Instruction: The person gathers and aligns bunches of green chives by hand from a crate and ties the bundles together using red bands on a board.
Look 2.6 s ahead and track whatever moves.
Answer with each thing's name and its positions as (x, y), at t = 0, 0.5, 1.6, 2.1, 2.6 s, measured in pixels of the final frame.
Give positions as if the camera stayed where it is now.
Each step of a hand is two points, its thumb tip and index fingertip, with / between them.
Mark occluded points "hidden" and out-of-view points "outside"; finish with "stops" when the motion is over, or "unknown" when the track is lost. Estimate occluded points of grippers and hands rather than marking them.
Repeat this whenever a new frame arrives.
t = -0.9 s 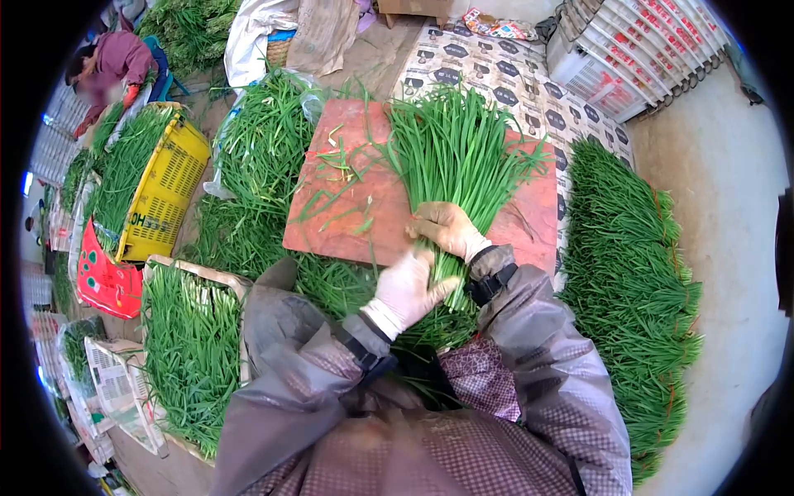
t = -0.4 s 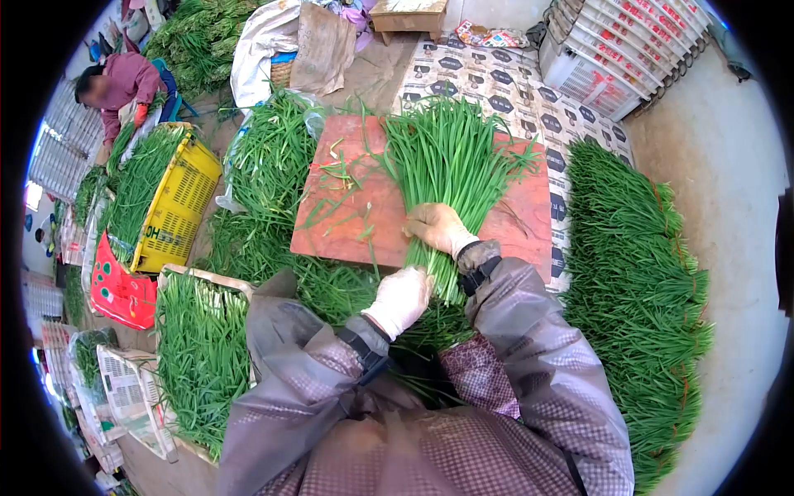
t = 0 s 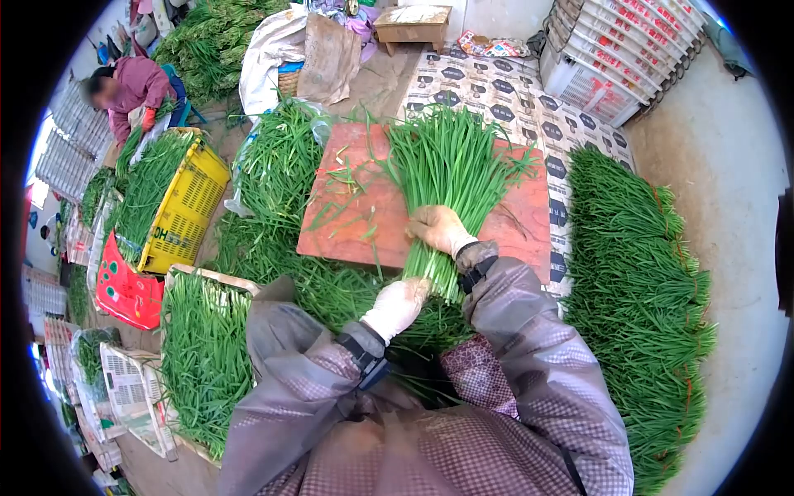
bunch of green chives: (447, 191) (445, 194) (447, 192) (460, 186) (471, 205)
left hand: (426, 286)/(422, 293) (434, 323)/(418, 323) (410, 253)/(394, 240) (416, 271)/(402, 208) (421, 263)/(405, 201)
right hand: (411, 227)/(412, 229) (412, 227)/(413, 229) (417, 224)/(415, 230) (425, 219)/(420, 220) (412, 220)/(408, 221)

